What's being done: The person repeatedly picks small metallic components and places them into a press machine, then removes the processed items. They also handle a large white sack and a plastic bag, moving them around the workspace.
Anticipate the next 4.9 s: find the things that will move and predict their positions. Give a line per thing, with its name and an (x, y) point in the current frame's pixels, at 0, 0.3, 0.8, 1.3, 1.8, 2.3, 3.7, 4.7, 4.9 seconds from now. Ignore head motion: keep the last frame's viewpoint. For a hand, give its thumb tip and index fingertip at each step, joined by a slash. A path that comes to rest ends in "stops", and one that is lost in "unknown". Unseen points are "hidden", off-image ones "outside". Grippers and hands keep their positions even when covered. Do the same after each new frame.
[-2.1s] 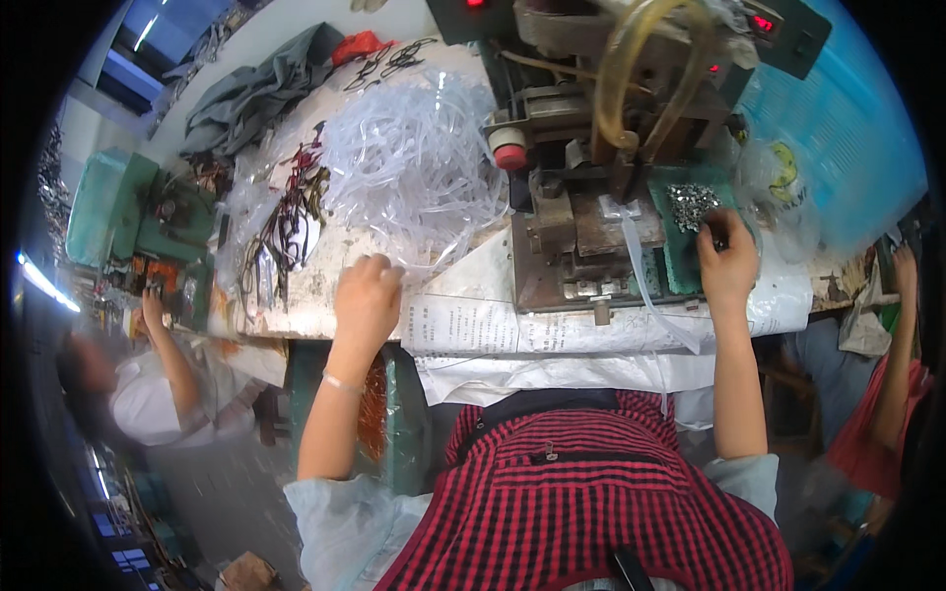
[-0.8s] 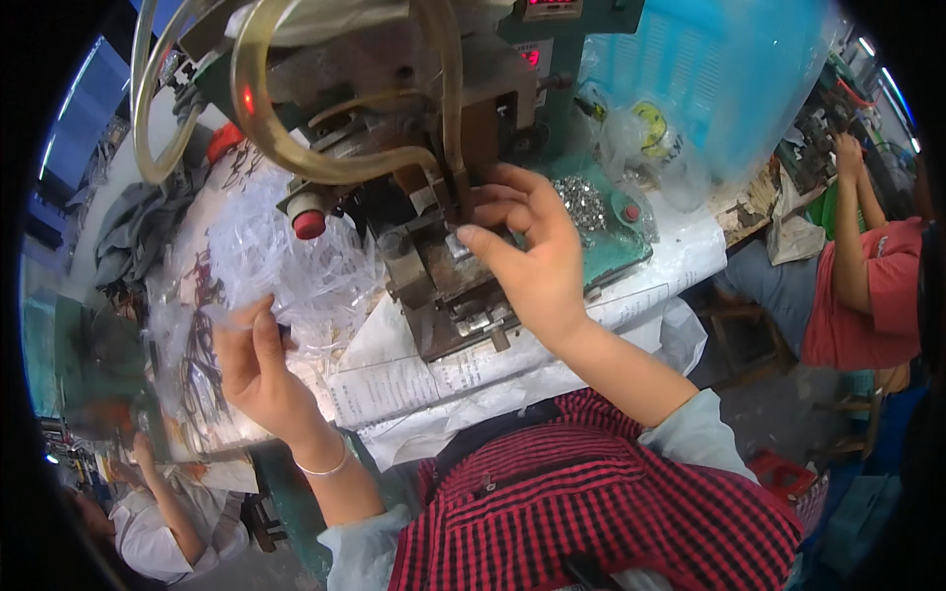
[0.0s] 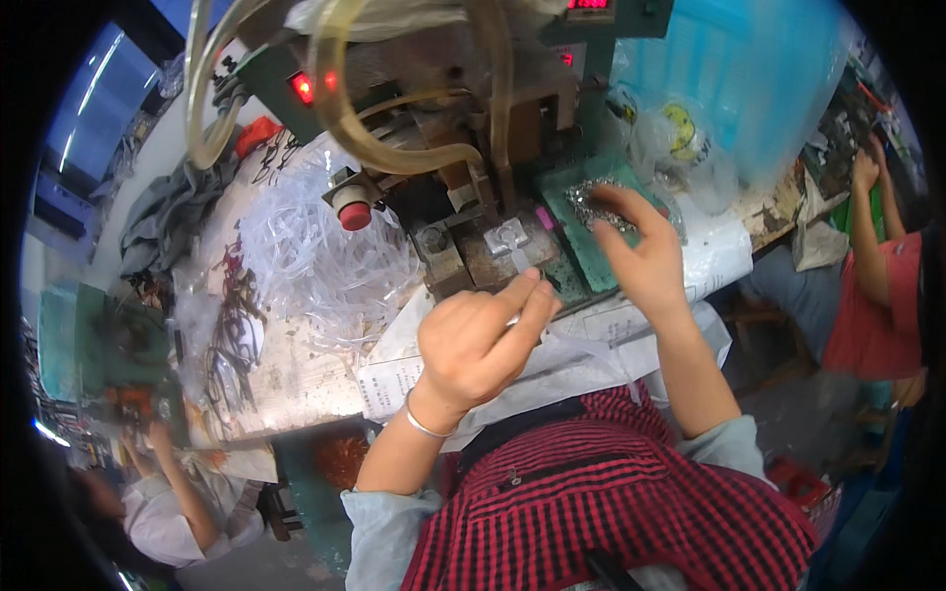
translucent plastic strip: hidden hidden hidden hidden (319, 286) (332, 299) (560, 329) (548, 316) (548, 316)
left hand: (528, 299)/(533, 291) (535, 295)/(542, 290) (520, 346)/(521, 327) (334, 365)/(336, 361) (317, 292)/(325, 284) (305, 288)/(314, 264) (552, 312)/(547, 297) (344, 346)/(345, 333) (333, 335)/(336, 322)
right hand: (602, 234)/(599, 194) (639, 217)/(639, 193) (622, 240)/(626, 236) (620, 212)/(612, 202) (565, 227)/(562, 215) (519, 210)/(514, 200) (605, 243)/(614, 235) (667, 255)/(667, 244) (547, 210)/(544, 195)

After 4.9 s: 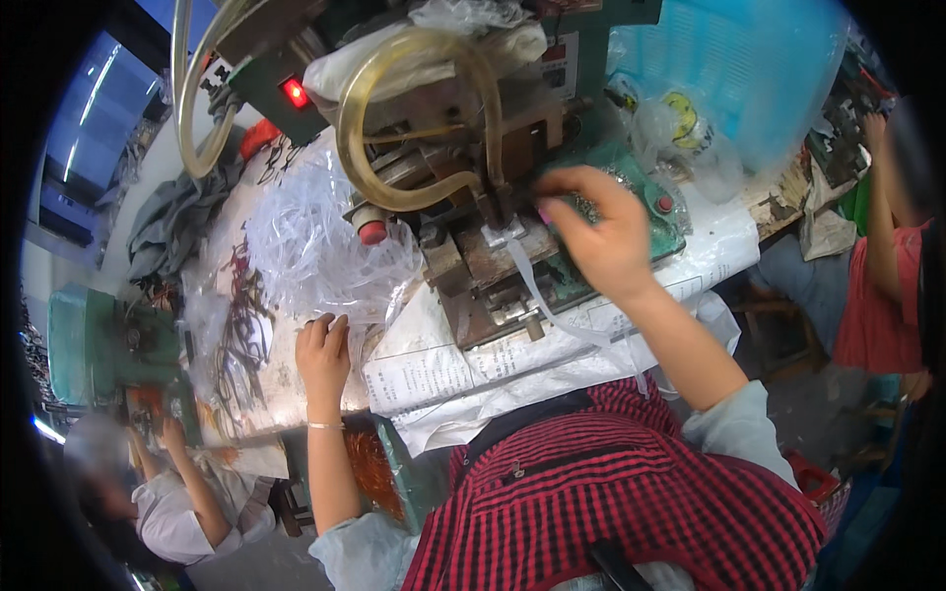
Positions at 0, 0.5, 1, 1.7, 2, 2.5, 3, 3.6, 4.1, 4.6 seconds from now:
translucent plastic strip: hidden (328, 320) (329, 321) (321, 294) (347, 233) (521, 307) (541, 307) stops
left hand: (341, 331)/(344, 318) (329, 324)/(323, 301) (324, 296)/(349, 276) (313, 295)/(339, 287) (321, 229)/(340, 225) (507, 306)/(513, 303) (561, 310)/(554, 294) (327, 368)/(323, 360) (336, 336)/(332, 324) (355, 281)/(357, 264)
right hand: (548, 204)/(545, 188) (505, 227)/(520, 178) (640, 250)/(642, 238) (548, 214)/(543, 199) (501, 233)/(512, 184) (580, 233)/(566, 183) (645, 220)/(644, 204) (632, 217)/(630, 208) (664, 244)/(666, 235) (524, 217)/(529, 186)

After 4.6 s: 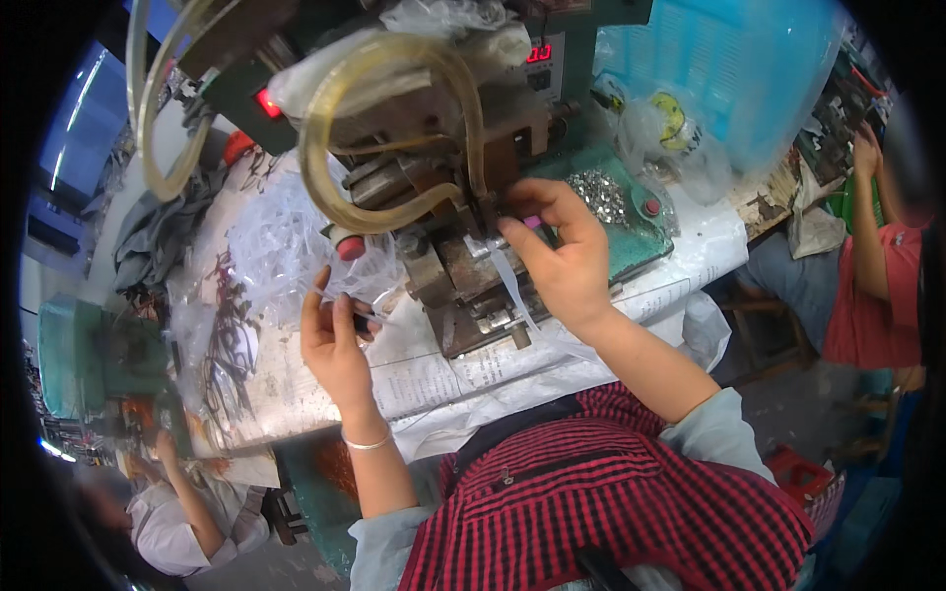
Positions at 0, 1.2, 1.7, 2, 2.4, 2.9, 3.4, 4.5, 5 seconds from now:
translucent plastic strip: (331, 298) (537, 327) (535, 319) (535, 319) (535, 319) hidden hidden hidden hidden
translucent plastic strip: hidden hidden hidden hidden (329, 360) (323, 363) (307, 246) (532, 324) (520, 319)
left hand: (336, 291)/(338, 274) (533, 322)/(528, 311) (223, 403)/(214, 390) (266, 364)/(264, 356) (322, 365)/(318, 365) (326, 365)/(318, 340) (301, 249)/(303, 239) (536, 331)/(533, 318) (530, 356)/(524, 334)
right hand: (507, 223)/(512, 191) (588, 226)/(594, 217) (604, 238)/(607, 226) (602, 231)/(603, 224) (624, 225)/(620, 218) (617, 233)/(620, 225) (481, 241)/(510, 189) (641, 181)/(642, 161) (610, 237)/(613, 230)

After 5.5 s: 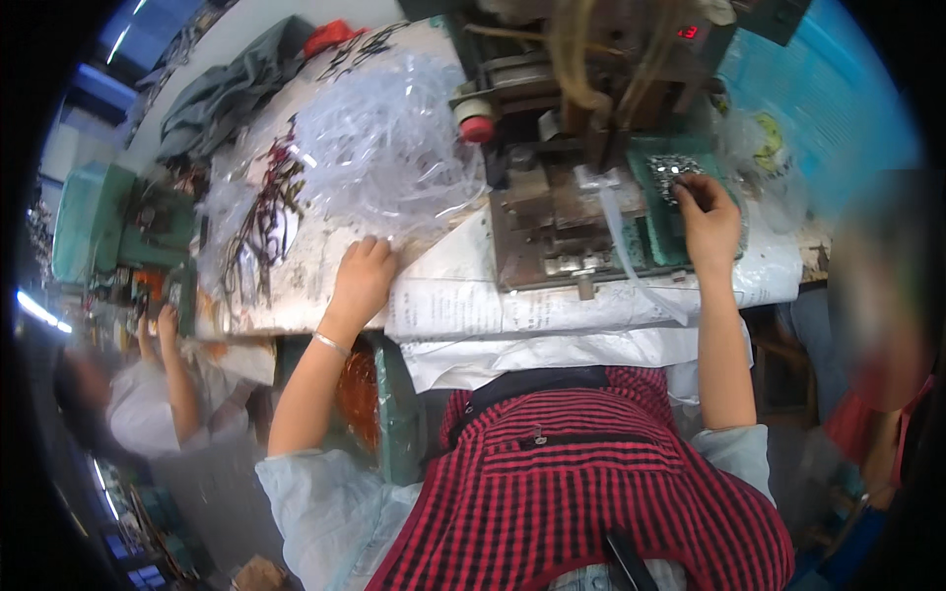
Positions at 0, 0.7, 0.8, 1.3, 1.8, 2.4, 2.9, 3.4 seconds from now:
translucent plastic strip: hidden (388, 205) (399, 206) (604, 276) stops
translucent plastic strip: hidden hidden hidden hidden hidden hidden (434, 186) (427, 258)
left hand: (383, 273)/(385, 268) (386, 200)/(392, 200) (391, 203)/(396, 204) (612, 251)/(617, 243) (601, 270)/(615, 251) (396, 246)/(390, 239) (445, 197)/(442, 196) (459, 229)/(458, 211)
right hand: (682, 193)/(683, 185) (609, 168)/(622, 141) (607, 178)/(629, 142) (667, 183)/(686, 126) (689, 232)/(696, 225) (694, 222)/(695, 213) (638, 181)/(640, 165) (597, 185)/(623, 135)

